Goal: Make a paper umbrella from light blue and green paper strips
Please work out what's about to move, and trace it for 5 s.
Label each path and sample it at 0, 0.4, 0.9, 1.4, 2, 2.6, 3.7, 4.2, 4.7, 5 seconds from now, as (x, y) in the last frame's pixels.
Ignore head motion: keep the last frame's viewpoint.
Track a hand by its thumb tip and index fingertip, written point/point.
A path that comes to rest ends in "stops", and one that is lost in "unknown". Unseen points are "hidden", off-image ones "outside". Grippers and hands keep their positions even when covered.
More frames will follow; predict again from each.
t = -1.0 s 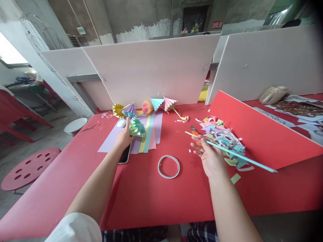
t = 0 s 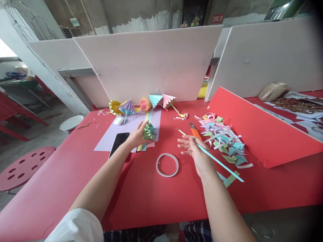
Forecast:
light blue and green rolled paper stick: (208, 154) (204, 156) (180, 170) (186, 174) (183, 176) (183, 174) (189, 173) (189, 175) (199, 175) (192, 176)
green pleated paper umbrella canopy: (148, 132) (154, 132) (160, 154) (153, 165) (152, 168) (155, 168) (165, 168) stops
left hand: (151, 142)/(148, 121) (159, 140)/(152, 123) (169, 169)/(159, 138) (161, 165)/(157, 150) (162, 166)/(157, 150) (165, 166)/(164, 153) (168, 175)/(171, 150) (168, 175)/(172, 151) (170, 178)/(173, 153) (172, 179)/(173, 152)
right hand: (191, 136)/(184, 137) (189, 139)/(185, 134) (166, 162)/(165, 142) (166, 172)/(164, 155) (168, 172)/(164, 171) (174, 175)/(172, 184) (183, 172)/(184, 173) (183, 170)/(182, 172) (186, 165)/(191, 168) (184, 173)/(186, 175)

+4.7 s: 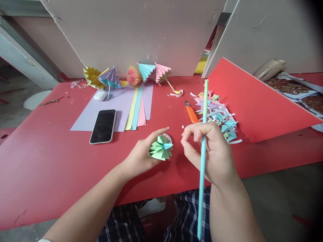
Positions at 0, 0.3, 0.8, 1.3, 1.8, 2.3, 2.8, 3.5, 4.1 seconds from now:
light blue and green rolled paper stick: (203, 153) (194, 155) (189, 153) (190, 154) (188, 155) (205, 150) (189, 154) stops
left hand: (164, 157)/(168, 130) (166, 158)/(168, 129) (163, 155)/(168, 129) (163, 154)/(167, 128) (163, 154)/(168, 129) (164, 154)/(166, 128) (162, 152)/(166, 128) (160, 150)/(166, 129) (159, 149)/(165, 128)
right hand: (186, 142)/(195, 145) (182, 151)/(188, 154) (181, 150)/(183, 152) (182, 150)/(186, 153) (182, 149)/(183, 152) (190, 146)/(198, 149) (181, 152)/(185, 155) (180, 150)/(180, 153) (181, 152)/(182, 155)

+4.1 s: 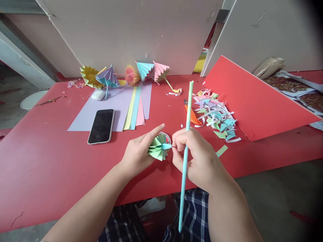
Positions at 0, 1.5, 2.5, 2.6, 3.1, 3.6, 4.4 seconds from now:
light blue and green rolled paper stick: (186, 153) (203, 155) (195, 161) (197, 151) (189, 152) (188, 150) (186, 163)
left hand: (158, 149)/(163, 127) (162, 149)/(160, 124) (161, 148)/(161, 132) stops
right hand: (180, 152)/(181, 154) (186, 144)/(186, 142) (179, 149)/(176, 152) (180, 150)/(180, 156) (180, 154)/(181, 159) (180, 152)/(180, 159) (178, 148)/(171, 147)

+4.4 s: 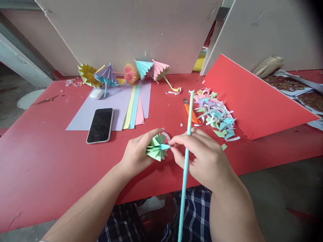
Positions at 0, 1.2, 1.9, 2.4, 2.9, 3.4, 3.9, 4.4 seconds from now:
light blue and green rolled paper stick: (186, 161) (187, 160) (187, 162) (185, 157) (191, 162) (185, 160) (201, 156) (215, 158)
left hand: (161, 148)/(163, 132) (160, 148)/(163, 132) (159, 148)/(162, 131) (158, 148)/(163, 132) (159, 148)/(161, 130) (158, 147)/(162, 131) (158, 147)/(160, 128) (162, 147)/(158, 126)
right hand: (178, 147)/(171, 146) (179, 145)/(173, 149) (178, 144)/(174, 146) (178, 142)/(175, 149) (179, 140)/(175, 144) (179, 142)/(174, 147) (183, 137)/(181, 139) (191, 133)/(188, 129)

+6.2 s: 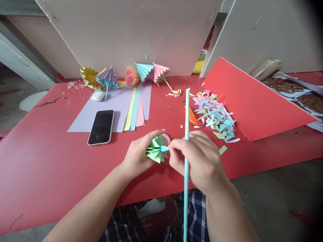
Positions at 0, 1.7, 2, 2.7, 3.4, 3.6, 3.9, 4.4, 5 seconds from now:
light blue and green rolled paper stick: (187, 161) (243, 144) (239, 152) (229, 173) (230, 171) (229, 169) (237, 165) (229, 167) (234, 160)
left hand: (159, 150)/(164, 133) (161, 152)/(161, 129) (164, 154)/(159, 128) (162, 152)/(160, 130) (163, 152)/(161, 129) (163, 151)/(161, 130) (165, 154)/(162, 131) (163, 153)/(161, 130) (161, 152)/(161, 130)
right hand: (176, 146)/(172, 152) (272, 133)/(217, 129) unknown

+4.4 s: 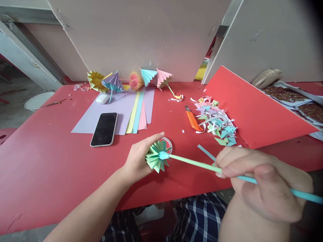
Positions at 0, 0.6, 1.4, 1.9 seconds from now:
light blue and green rolled paper stick: (233, 175) (238, 168) (235, 181) (235, 173)
right hand: (262, 174)/(232, 176) (283, 164)/(248, 170) (280, 173)/(245, 184) (263, 168)/(239, 174)

